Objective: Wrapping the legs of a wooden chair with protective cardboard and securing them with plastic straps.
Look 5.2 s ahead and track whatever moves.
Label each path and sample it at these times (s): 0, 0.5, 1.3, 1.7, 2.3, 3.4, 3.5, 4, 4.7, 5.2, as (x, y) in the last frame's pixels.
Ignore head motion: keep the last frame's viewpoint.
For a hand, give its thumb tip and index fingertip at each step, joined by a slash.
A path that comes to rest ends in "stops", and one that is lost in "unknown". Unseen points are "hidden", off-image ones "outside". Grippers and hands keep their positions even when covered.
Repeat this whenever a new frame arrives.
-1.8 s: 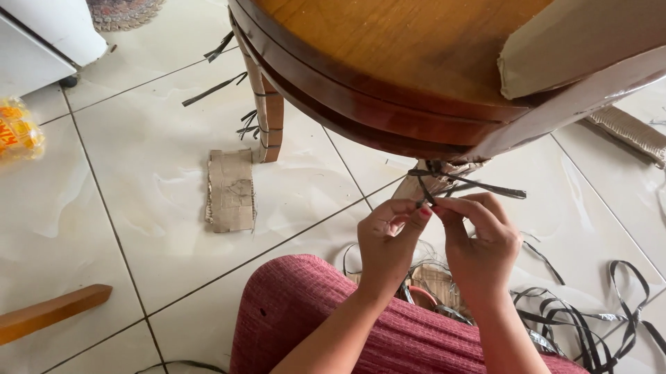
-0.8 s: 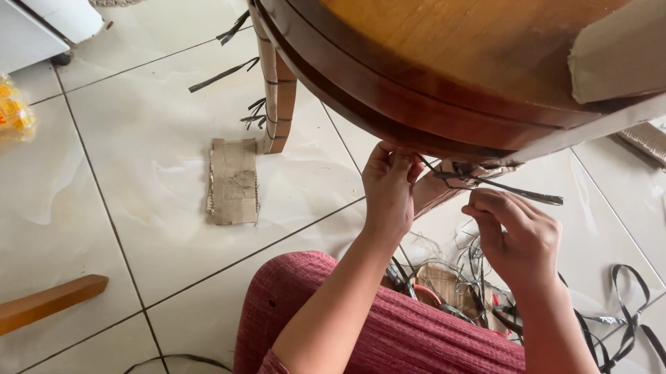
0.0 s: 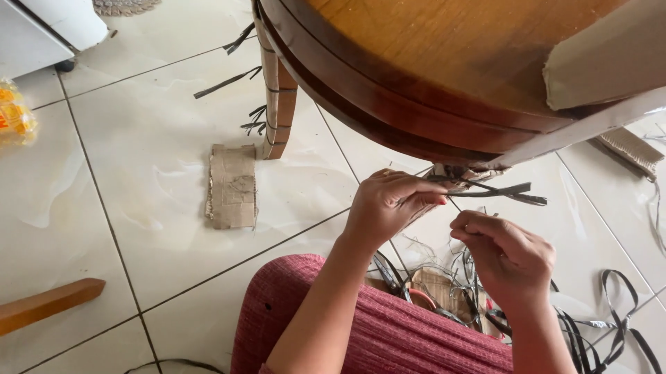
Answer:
black plastic strap: (454, 193) (450, 198) (446, 195) (437, 191) stops
black plastic strap: hidden hidden hidden hidden hidden hidden hidden hidden (468, 249) (472, 231)
left hand: (446, 206)/(445, 191) (442, 200)/(444, 195) (418, 203)/(437, 183) (417, 206)/(435, 179) (429, 199)/(434, 197) (409, 243)/(394, 220) (422, 268)/(408, 247) (437, 302)/(424, 286) (471, 285)/(455, 272) (482, 246)/(474, 250)
right hand: (459, 229)/(463, 229) (455, 204)/(452, 208) (471, 208)/(441, 204) (437, 198)/(435, 195) (433, 207)/(434, 200) (490, 286)/(516, 304) (507, 303)/(526, 342) (449, 317)/(455, 336) (475, 270)/(471, 264) (511, 266)/(508, 257)

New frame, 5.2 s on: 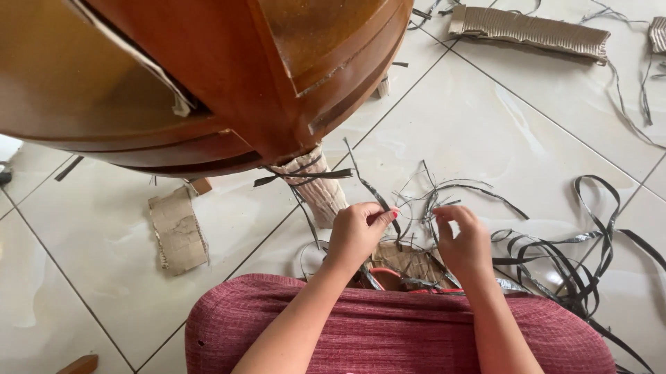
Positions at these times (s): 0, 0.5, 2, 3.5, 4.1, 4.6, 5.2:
black plastic strap: (381, 202) (369, 219) (326, 212) (325, 216) (304, 226) (299, 216) (308, 196)
left hand: (394, 214)/(391, 220) (375, 232)/(374, 224) (318, 215)/(317, 206) (309, 226)/(316, 223) (298, 234)/(303, 229) (296, 214)/(295, 212) (287, 174)/(288, 179)
right hand: (441, 220)/(434, 212) (398, 236)/(392, 236) (336, 226)/(334, 228) (342, 211)/(343, 205) (314, 209)/(311, 216) (310, 217)/(296, 228) (346, 222)/(349, 235)

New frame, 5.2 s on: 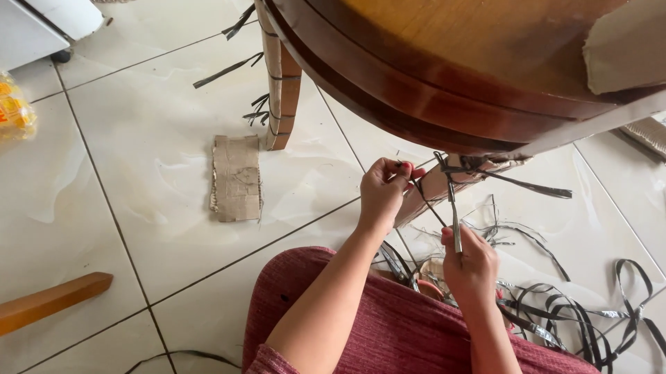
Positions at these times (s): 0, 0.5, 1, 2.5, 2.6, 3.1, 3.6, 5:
left hand: (412, 165)/(411, 170) (421, 196)/(414, 198) (427, 208)/(424, 206) (419, 204)/(420, 202) (417, 203)/(418, 202) (421, 203)/(414, 204) (423, 205)/(414, 202) (426, 195)/(419, 190)
right hand: (449, 231)/(445, 244) (460, 200)/(455, 216) (459, 212)/(448, 233) (423, 208)/(426, 208) (419, 210)/(425, 206) (422, 209)/(428, 204) (425, 207)/(430, 206) (423, 223)/(427, 220)

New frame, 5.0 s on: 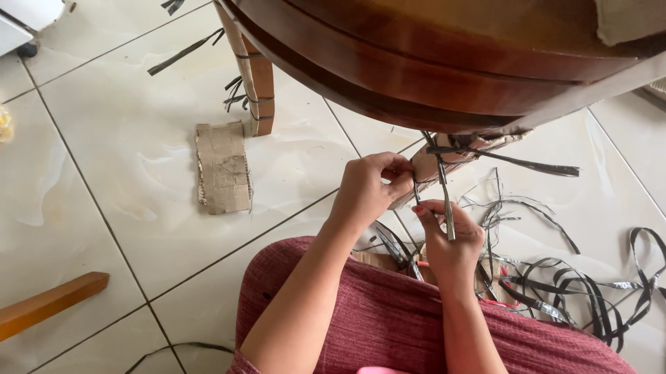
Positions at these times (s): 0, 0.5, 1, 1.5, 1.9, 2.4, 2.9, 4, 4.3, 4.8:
black plastic strap: hidden hidden hidden hidden (428, 239) (483, 229) (468, 240) (490, 214) (470, 221) (475, 211)
red-handled pliers: (408, 260) (408, 260) (408, 260) (408, 260) (408, 260) (408, 260) (408, 260) (408, 260) (408, 260) (431, 260)
left hand: (417, 177)/(410, 172) (415, 174)/(404, 168) (425, 304)/(409, 296) (433, 316)/(431, 316) (434, 322)/(434, 315) (493, 252)/(454, 232) (440, 255)/(446, 247) (466, 224)/(491, 207) (466, 216)/(473, 216) (482, 206)/(489, 204)
right hand: (416, 207)/(419, 204) (417, 223)/(413, 220) (477, 299)/(474, 295) (469, 255)/(463, 247) (439, 240)/(436, 237) (494, 223)/(488, 220) (489, 245)/(479, 233) (489, 224)/(485, 218) (490, 229)/(488, 224) (401, 269)/(412, 263)

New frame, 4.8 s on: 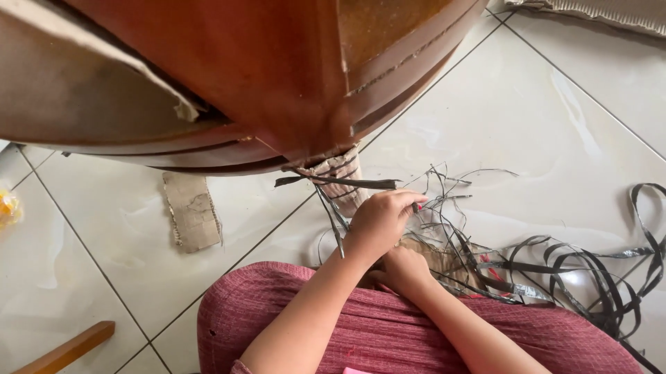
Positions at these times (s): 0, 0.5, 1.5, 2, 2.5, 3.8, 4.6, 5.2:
black plastic strap: (412, 210) (414, 245) (320, 177) (330, 200) (354, 232) (356, 228) (356, 229) (342, 215)
red-handled pliers: (400, 266) (414, 261) (321, 300) stops
left hand: (417, 204)/(426, 200) (410, 241)/(412, 244) (308, 187)/(307, 148) (315, 214)/(318, 219) (345, 224)/(347, 222) (351, 230)/(355, 233) (342, 235)/(346, 231) (336, 190)/(345, 200)
right hand: (368, 276)/(382, 267) (409, 251)/(420, 242) (386, 171)/(384, 167) (381, 189)/(378, 187) (366, 229)/(367, 232) (371, 219)/(372, 210) (368, 211)/(373, 219) (339, 231)/(332, 239)

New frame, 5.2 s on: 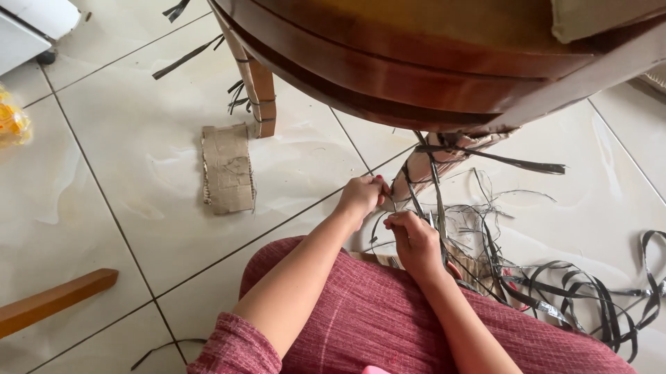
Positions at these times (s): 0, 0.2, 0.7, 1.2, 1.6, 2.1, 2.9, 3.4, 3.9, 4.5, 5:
left hand: (383, 181)/(390, 192) (376, 174)/(388, 185) (395, 191)/(393, 190) (393, 202)/(395, 195) (402, 202)/(397, 196) (400, 202)/(394, 195) (395, 203)/(391, 197) (394, 207)/(393, 201) (392, 204)/(383, 206) (394, 190)/(392, 186) (375, 239)/(374, 237)
right hand: (393, 220)/(387, 226) (411, 221)/(409, 224) (420, 214)/(420, 212) (407, 210)/(406, 209) (397, 207)/(393, 210) (396, 203)/(394, 207) (392, 206)/(399, 204) (398, 203)/(410, 199) (400, 206)/(416, 199) (403, 211)/(421, 213) (418, 279)/(423, 266)

